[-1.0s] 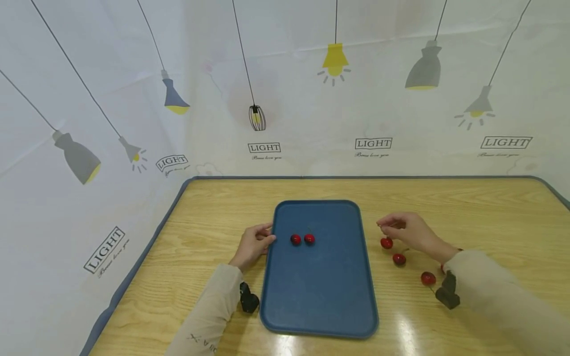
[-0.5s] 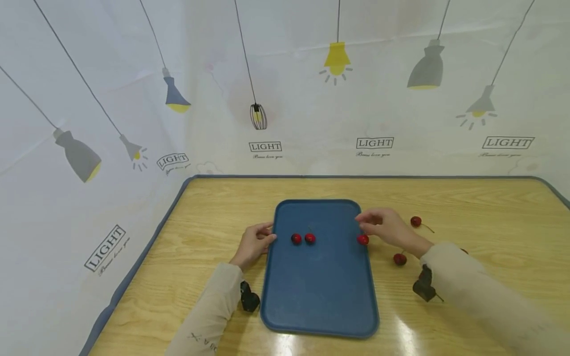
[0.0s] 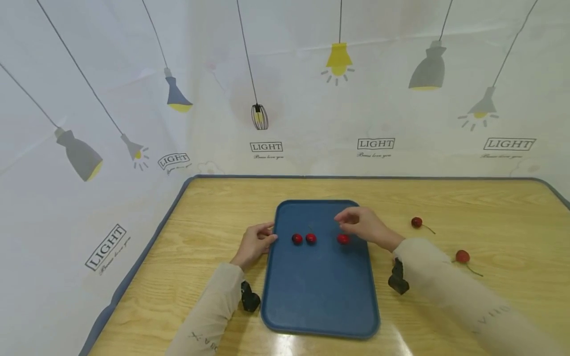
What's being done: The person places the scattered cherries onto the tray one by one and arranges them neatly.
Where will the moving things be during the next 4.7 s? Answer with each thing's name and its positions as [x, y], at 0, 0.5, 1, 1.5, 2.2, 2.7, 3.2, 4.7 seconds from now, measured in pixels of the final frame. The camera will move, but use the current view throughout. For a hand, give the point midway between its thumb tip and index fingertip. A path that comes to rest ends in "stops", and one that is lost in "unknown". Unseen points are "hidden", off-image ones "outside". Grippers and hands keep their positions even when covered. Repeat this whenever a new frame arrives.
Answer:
red cherry with stem: [344, 239] [331, 243] [328, 241] stops
right hand: [337, 222] [326, 226] stops

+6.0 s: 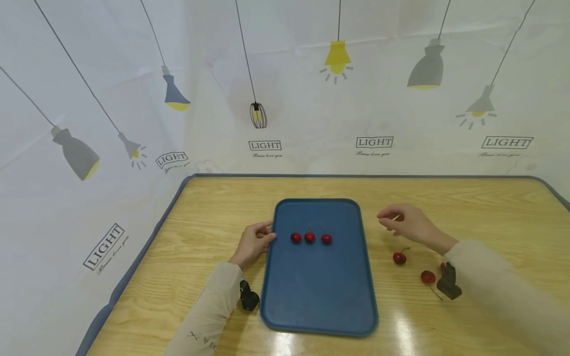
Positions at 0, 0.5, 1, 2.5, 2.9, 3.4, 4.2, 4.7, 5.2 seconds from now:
red cherry with stem: [399, 258] [399, 258] [399, 258] [408, 261] [407, 260] [406, 258] [399, 252] [383, 246] [362, 243]
right hand: [375, 217] [394, 238] [397, 245] [392, 245] [391, 240] [390, 239] [382, 235] [367, 230] [352, 227]

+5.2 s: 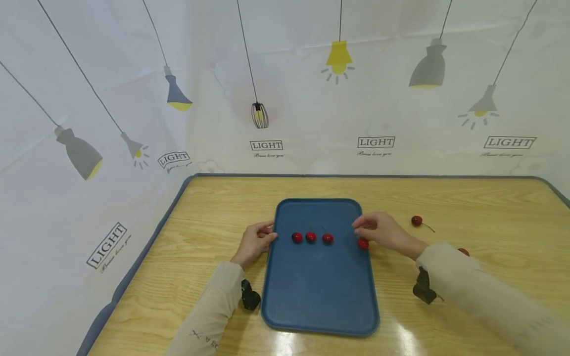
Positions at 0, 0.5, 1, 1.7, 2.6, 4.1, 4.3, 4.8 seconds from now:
red cherry with stem: [363, 243] [352, 239] [345, 238] stops
right hand: [353, 227] [343, 223] [339, 221] [339, 223] [340, 224] [367, 226] [382, 234] [411, 251]

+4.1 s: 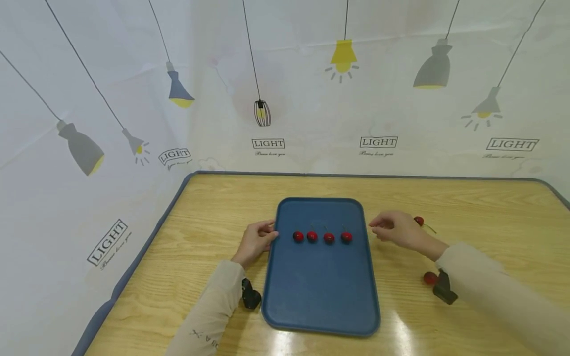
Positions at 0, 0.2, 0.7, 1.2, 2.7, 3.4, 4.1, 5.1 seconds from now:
red cherry with stem: [430, 279] [430, 279] [430, 279] [430, 279] [420, 278] [410, 273] [406, 271] [399, 270]
right hand: [368, 227] [384, 234] [412, 252] [426, 267] [413, 273] [407, 267] [404, 260] [396, 255]

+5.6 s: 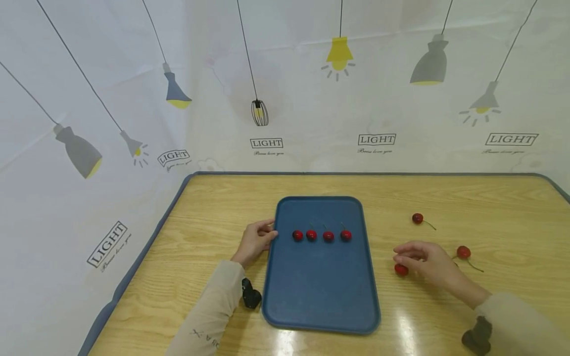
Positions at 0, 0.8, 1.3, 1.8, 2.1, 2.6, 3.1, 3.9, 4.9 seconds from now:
red cherry with stem: [401, 268] [392, 264] [377, 258] [346, 261] [331, 263] [309, 258] [300, 265] [294, 268] [295, 266]
right hand: [391, 251] [386, 251] [372, 245] [344, 249] [327, 250] [307, 245] [299, 248] stops

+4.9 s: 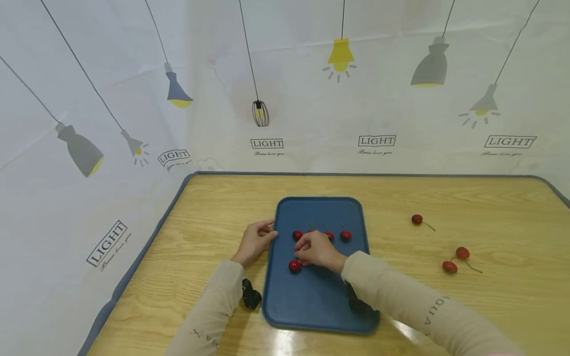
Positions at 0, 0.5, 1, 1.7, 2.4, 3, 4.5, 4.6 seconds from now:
right hand: [296, 250] [296, 249] [297, 249] [300, 247] [327, 252] [385, 237] [461, 249] unknown

